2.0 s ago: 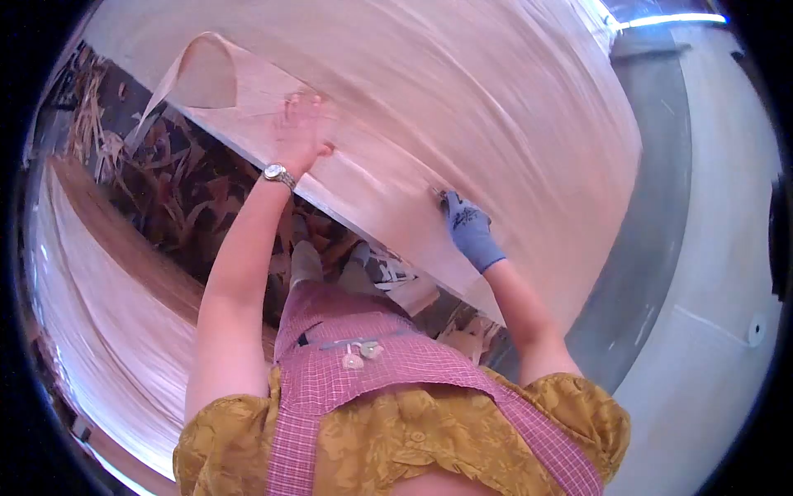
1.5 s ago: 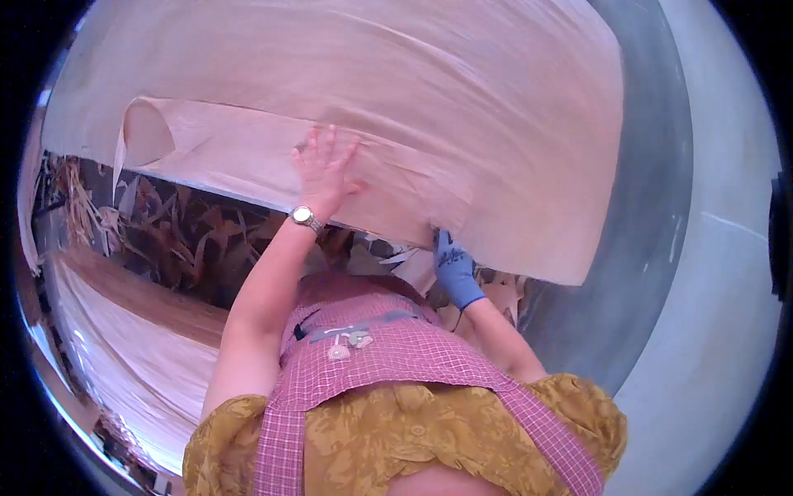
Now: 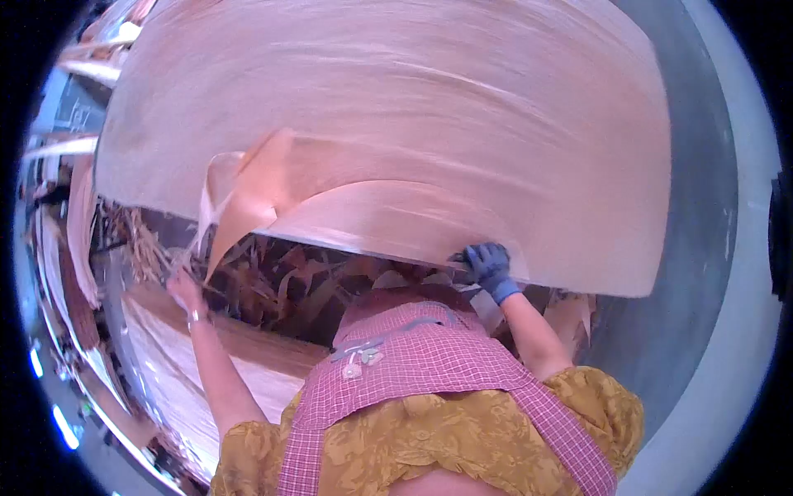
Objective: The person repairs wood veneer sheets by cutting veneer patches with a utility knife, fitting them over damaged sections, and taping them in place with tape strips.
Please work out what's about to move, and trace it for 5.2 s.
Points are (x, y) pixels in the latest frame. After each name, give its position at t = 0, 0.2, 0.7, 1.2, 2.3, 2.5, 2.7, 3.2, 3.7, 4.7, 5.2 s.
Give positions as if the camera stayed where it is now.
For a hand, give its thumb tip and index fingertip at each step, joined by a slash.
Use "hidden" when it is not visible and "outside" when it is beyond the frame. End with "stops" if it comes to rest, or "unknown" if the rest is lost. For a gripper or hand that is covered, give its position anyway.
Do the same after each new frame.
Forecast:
utility knife: (458, 258) (465, 256) (468, 252) (460, 236) (50, 134) hidden hidden hidden (39, 189) (280, 250) (294, 245)
long curled veneer strip: (254, 192) (211, 336) (237, 326) (197, 262) hidden hidden hidden hidden hidden hidden hidden
white tape strip: hidden hidden hidden hidden hidden hidden hidden hidden (44, 176) (268, 221) (276, 214)
left hand: (182, 265)/(191, 267) (205, 388)/(210, 389) (188, 314)/(192, 315) (135, 267)/(137, 273) unknown
right hand: (465, 265)/(467, 250) (472, 260)/(474, 247) (468, 255)/(469, 245) (453, 238)/(466, 230) (48, 136)/(53, 134) unknown

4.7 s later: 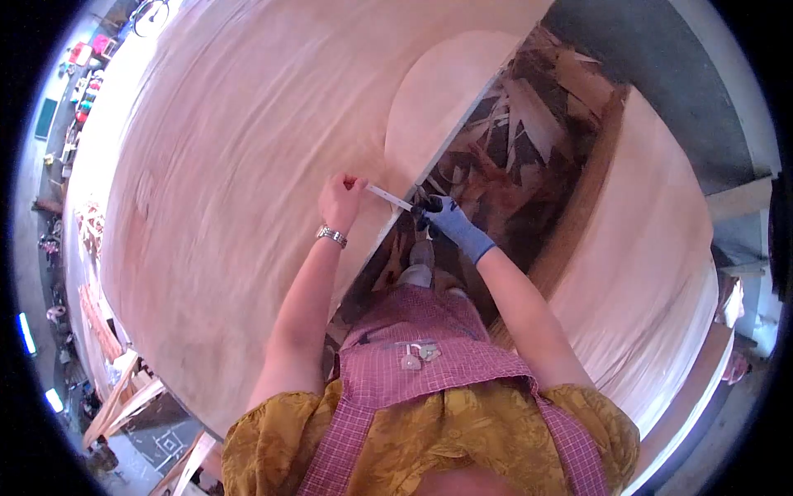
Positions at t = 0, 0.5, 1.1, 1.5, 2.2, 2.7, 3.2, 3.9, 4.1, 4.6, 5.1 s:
utility knife: (423, 202) (424, 192) (406, 119) (443, 85) (479, 42) (510, 36) (522, 37) (523, 18) (526, 16) (530, 12) (524, 7)
white tape strip: (389, 197) (386, 188) (394, 119) (433, 84) (489, 71) (508, 54) (504, 63) (495, 82) (515, 116) (545, 113) (546, 121)
left hand: (362, 181)/(352, 184) (407, 218)/(394, 186) (400, 144)/(396, 119) (405, 134)/(400, 118) (448, 60)/(442, 45) (503, 46)/(509, 28) (504, 48)/(510, 34) (483, 42)/(474, 26) (514, 66)/(506, 52) (509, 54)/(508, 50) (504, 53)/(503, 52)
right hand: (417, 213)/(417, 211) (421, 203)/(419, 201) (401, 123)/(404, 128) (447, 87)/(443, 85) (482, 46)/(483, 44) (507, 38)/(515, 41) (530, 44)/(529, 44) (522, 28)/(518, 17) (530, 27)/(524, 9) (534, 23)/(522, 3) (524, 15)/outside

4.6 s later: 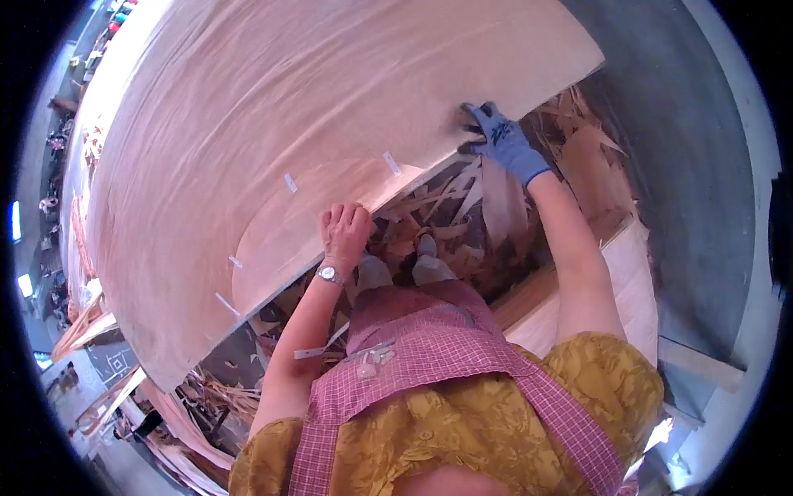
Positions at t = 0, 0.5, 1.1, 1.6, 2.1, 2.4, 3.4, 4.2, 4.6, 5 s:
utility knife: (471, 126) (472, 110) (391, 162) (443, 111) (445, 111) (359, 218) (314, 186) (340, 185) (264, 269) (207, 346)
half-oval veneer patch: (310, 223) (307, 221) (302, 228) (309, 221) (309, 221) (304, 227) (248, 245) (202, 319) stops
white tape strip: (316, 350) (321, 352) (331, 351) (340, 346) (331, 383) (341, 391) (338, 409) (320, 408) (283, 365) (219, 380)
large veneer sheet with damaged edge: (285, 118) (285, 118) (285, 118) (285, 118) (285, 118) (265, 139) (208, 189) (156, 288) stops
small veneer scrap: hidden hidden (371, 205) (388, 198) (368, 270) (381, 290) (279, 280) hidden hidden hidden
left hand: (366, 219)/(363, 216) (364, 213)/(359, 214) (390, 218)/(380, 194) (391, 208)/(386, 206) (395, 279)/(387, 283) (360, 289)/(355, 288) (331, 303)/(297, 288) (254, 313)/(247, 318) (211, 316)/(211, 336) (171, 287)/(168, 299)
right hand: (467, 148)/(467, 106) (461, 127)/(473, 89) (396, 167)/(397, 153) (445, 114)/(452, 91) (444, 114)/(450, 92) (373, 210)/(360, 202) (317, 188)/(316, 174) (341, 192)/(331, 168) (385, 138)/(379, 103) (217, 354)/(202, 346)

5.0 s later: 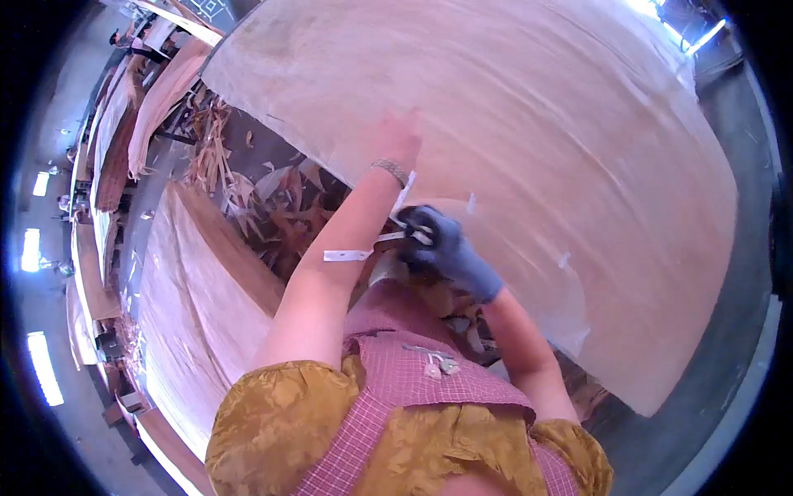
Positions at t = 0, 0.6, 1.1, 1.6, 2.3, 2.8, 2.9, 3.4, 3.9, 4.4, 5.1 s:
utility knife: (410, 228) (306, 124) (300, 76) (266, 89) (288, 95) (293, 97) (292, 97) (280, 74) (293, 103) (269, 86) (526, 143)
white tape strip: (359, 252) (269, 146) (290, 91) (250, 104) (269, 110) (269, 110) (273, 110) (279, 87) (282, 119) (254, 108) (299, 113)
large veneer sheet with damaged edge: (508, 155) (508, 155) (508, 155) (508, 155) (508, 155) (508, 155) (508, 155) (508, 155) (508, 155) (508, 155) (408, 48)
left hand: (421, 114)/(393, 104) (314, 60)/(301, 55) (280, 127)/(264, 123) (279, 125)/(263, 120) (276, 122)/(256, 113) (275, 118)/(251, 114) (278, 121)/(258, 110) (275, 122)/(263, 110) (281, 136)/(274, 118) (284, 97)/(279, 85) (360, 60)/(356, 39)
right hand: (404, 247)/(406, 218) (294, 138)/(296, 142) (288, 88)/(296, 94) (256, 97)/(260, 101) (278, 102)/(283, 106) (284, 105)/(289, 109) (283, 105)/(288, 108) (283, 77)/(286, 75) (285, 114)/(291, 118) (258, 100)/(261, 106) (523, 144)/(540, 136)

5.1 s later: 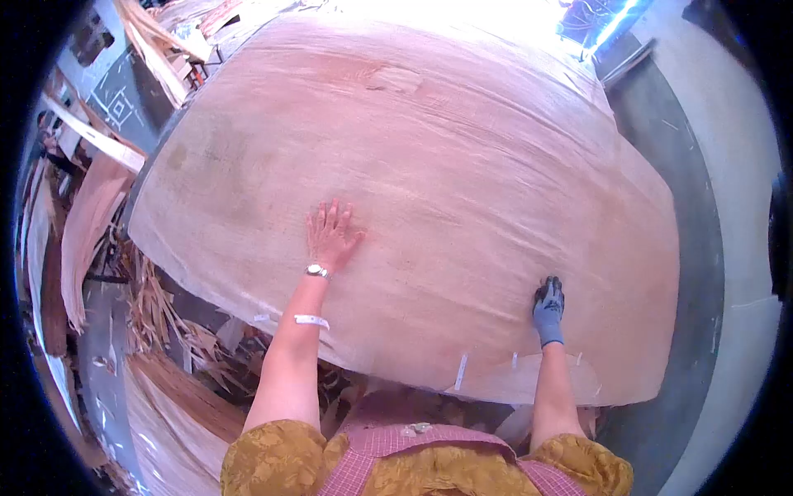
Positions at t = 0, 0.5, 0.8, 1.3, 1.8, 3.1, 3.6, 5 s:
utility knife: (541, 288) (534, 324) (534, 365) (574, 352) (564, 384) hidden hidden (526, 462)
half-oval veneer patch: (514, 381) (517, 399) (516, 419) hidden hidden hidden hidden hidden
white tape strip: (312, 321) (302, 358) (304, 426) (323, 414) (334, 455) hidden hidden (566, 439)
large veneer sheet with damaged edge: (415, 211) (430, 222) (426, 260) hidden hidden hidden hidden hidden
large veneer sheet with hole: hidden hidden hidden (470, 243) (471, 254) (366, 186) stops
wide jagged veneer piece: hidden hidden hidden hidden hidden (529, 415) (531, 411) (564, 435)
left hand: (362, 235)/(349, 204) (353, 268)/(340, 235) (353, 334)/(337, 300) (374, 325)/(364, 295) (371, 371)/(356, 343) (605, 402)/(614, 386) unknown
right hand: (540, 290)/(551, 277) (533, 321)/(546, 308) (532, 364)/(547, 349) (572, 353)/(585, 341) (562, 386)/(576, 374) (502, 426)/(503, 424) (509, 417)/(513, 415) (523, 464)/(529, 460)

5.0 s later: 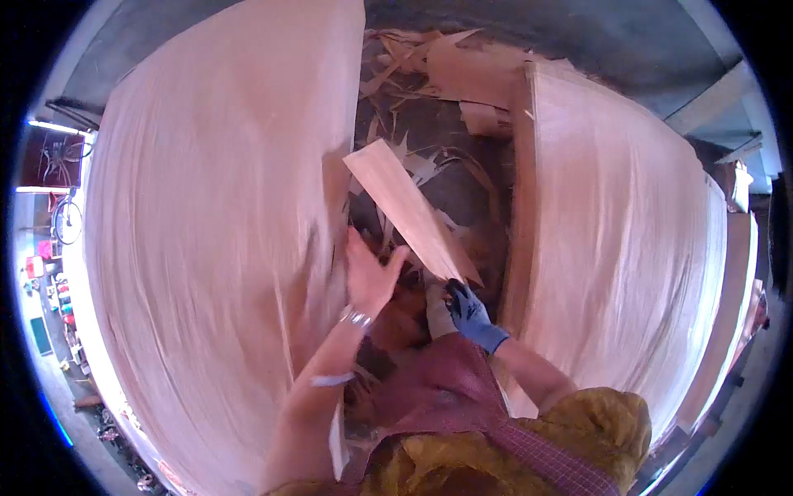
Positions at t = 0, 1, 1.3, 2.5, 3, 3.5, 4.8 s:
utility knife: (450, 298) (198, 394) (159, 466) outside outside outside (226, 480)
white tape strip: (332, 379) outside outside outside outside outside outside
wide jagged veneer piece: (406, 211) (75, 398) outside outside stops
right hand: (450, 305)/(449, 286) (193, 380)/(157, 375) (155, 458)/(145, 467) outside outside outside (225, 480)/(222, 476)

